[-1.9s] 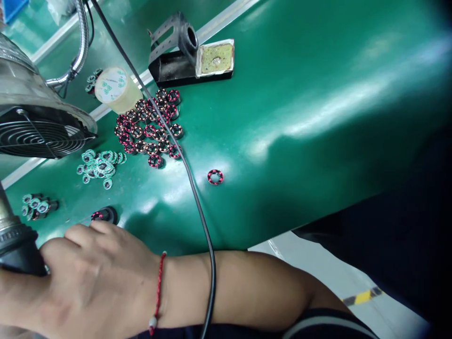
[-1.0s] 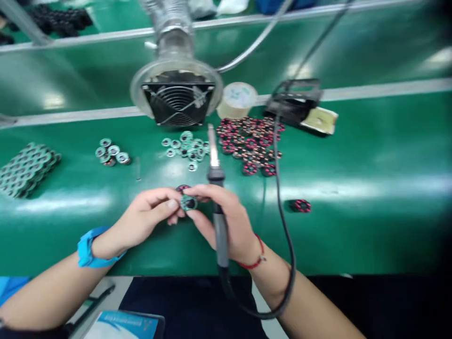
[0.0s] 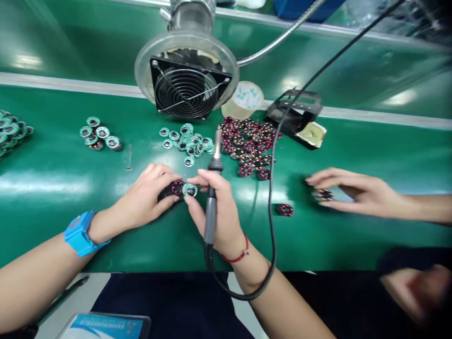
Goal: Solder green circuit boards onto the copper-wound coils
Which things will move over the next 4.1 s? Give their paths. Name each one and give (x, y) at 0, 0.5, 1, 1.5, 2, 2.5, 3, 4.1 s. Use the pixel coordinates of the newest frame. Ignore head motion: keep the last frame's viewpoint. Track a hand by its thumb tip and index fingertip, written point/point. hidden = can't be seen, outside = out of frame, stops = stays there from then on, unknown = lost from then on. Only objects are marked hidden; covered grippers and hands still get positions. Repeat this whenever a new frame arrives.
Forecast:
soldering iron: (213, 188) (198, 186) (202, 187) (198, 184) (199, 182) (200, 186) (221, 210) (209, 209)
red copper-wound coil: (177, 188) (165, 190) (184, 189) (189, 190) (194, 190) (196, 190) (200, 192) (203, 191)
round green circuit board: (189, 190) (179, 189) (182, 187) (180, 188) (178, 189) (177, 189) (182, 188) (183, 187)
left hand: (176, 194)/(183, 180) (175, 192)/(177, 184) (169, 185)/(172, 187) (173, 183)/(175, 187) (175, 184)/(176, 188) (172, 184)/(174, 189) stops
right hand: (190, 197)/(197, 172) (179, 196)/(182, 172) (180, 195)/(183, 172) (179, 197)/(182, 171) (182, 187)/(182, 168) (187, 190)/(185, 170) (218, 206)/(215, 191) (207, 202)/(206, 189)

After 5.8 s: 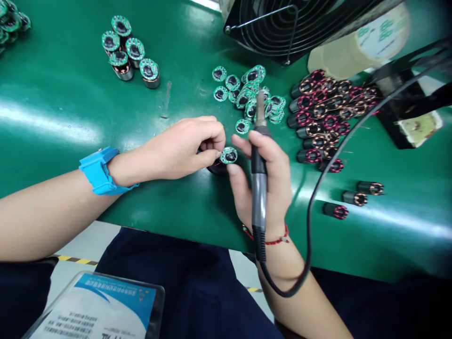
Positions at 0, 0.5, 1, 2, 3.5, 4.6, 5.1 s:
soldering iron: (258, 165) (311, 209) (303, 204) (252, 161) hidden (313, 178) (253, 164)
left hand: (211, 151)/(216, 157) (210, 150)/(214, 157) (210, 150)/(214, 157) (211, 153)/(214, 158) (213, 148)/(215, 158) (212, 149)/(214, 157) (216, 168)/(207, 165)
right hand: (231, 169)/(251, 135) (327, 220)/(321, 179) (313, 213)/(309, 171) (225, 166)/(235, 132) unknown

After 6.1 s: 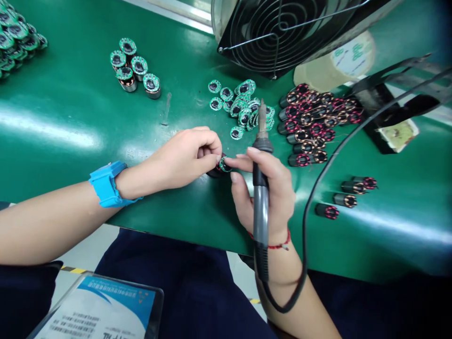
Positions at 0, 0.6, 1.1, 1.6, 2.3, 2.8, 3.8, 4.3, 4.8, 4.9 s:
soldering iron: (261, 176) (310, 200) (301, 196) (270, 172) (271, 174) (297, 191) (237, 178) (308, 220) (358, 287) (373, 306)
red copper-wound coil: (218, 168) (220, 167) (220, 167) (220, 167) (216, 162) (239, 163) (177, 114) (150, 92) stops
round green circuit board: (225, 164) (226, 163) (227, 163) (226, 164) (240, 167) (258, 177) (177, 108) (148, 83) stops
left hand: (213, 156)/(215, 163) (211, 155)/(213, 164) (209, 156)/(213, 165) (210, 157)/(213, 165) (224, 168)/(226, 165) (249, 166)/(255, 153) unknown
right hand: (231, 175)/(246, 146) (325, 207)/(303, 174) (309, 199)/(291, 168) (247, 171)/(266, 144) (233, 174)/(260, 151) (240, 183)/(285, 164) (242, 176)/(222, 149) (311, 214)/(307, 179) unknown

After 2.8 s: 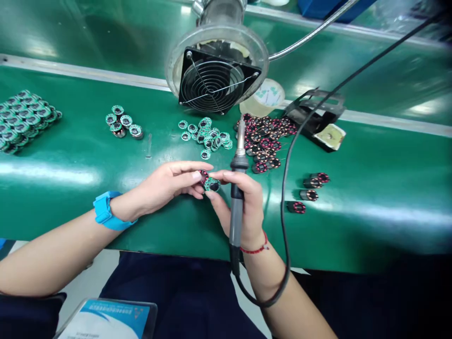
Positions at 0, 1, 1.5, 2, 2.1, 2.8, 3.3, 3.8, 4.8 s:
soldering iron: (237, 191) (205, 189) (242, 209) (266, 245) (273, 255) (246, 199) (230, 188) (231, 191) (210, 182)
red copper-wound coil: (203, 178) (156, 149) (137, 137) stops
round green circuit board: (213, 186) (155, 146) (135, 132) stops
red copper-wound coil: (297, 207) (297, 207) (297, 207) (298, 206) (298, 205) (221, 189) (203, 187) (200, 187) (192, 180)
right hand: (207, 193)/(219, 174) (205, 187)/(189, 169) (239, 204)/(224, 181) unknown

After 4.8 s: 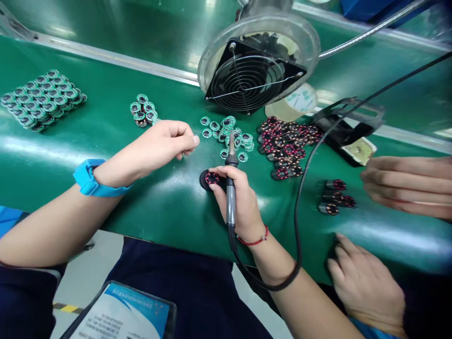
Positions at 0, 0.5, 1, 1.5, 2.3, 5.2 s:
soldering iron: (231, 183) (246, 186) (258, 181) (256, 182) (236, 177) (265, 225)
round green circuit board: (207, 133) (207, 134) (215, 152) (228, 179) (216, 179) (216, 179)
left hand: (196, 143)/(191, 151) (207, 139)/(207, 134) (231, 173)/(217, 175) (210, 185)/(217, 179) (208, 175)/(208, 180) (205, 174)/(207, 179)
right hand: (210, 184)/(215, 169) (226, 189)/(231, 172) (219, 183)/(240, 156) (226, 187)/(240, 162) (215, 186)/(218, 162) (233, 220)/(233, 208)

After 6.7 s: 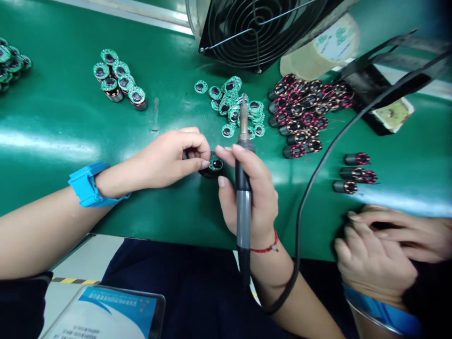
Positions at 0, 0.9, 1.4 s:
soldering iron: (243, 179) (266, 188) (279, 205)
right hand: (221, 181)/(232, 147) (240, 183)/(257, 151) (272, 202)/(269, 174)

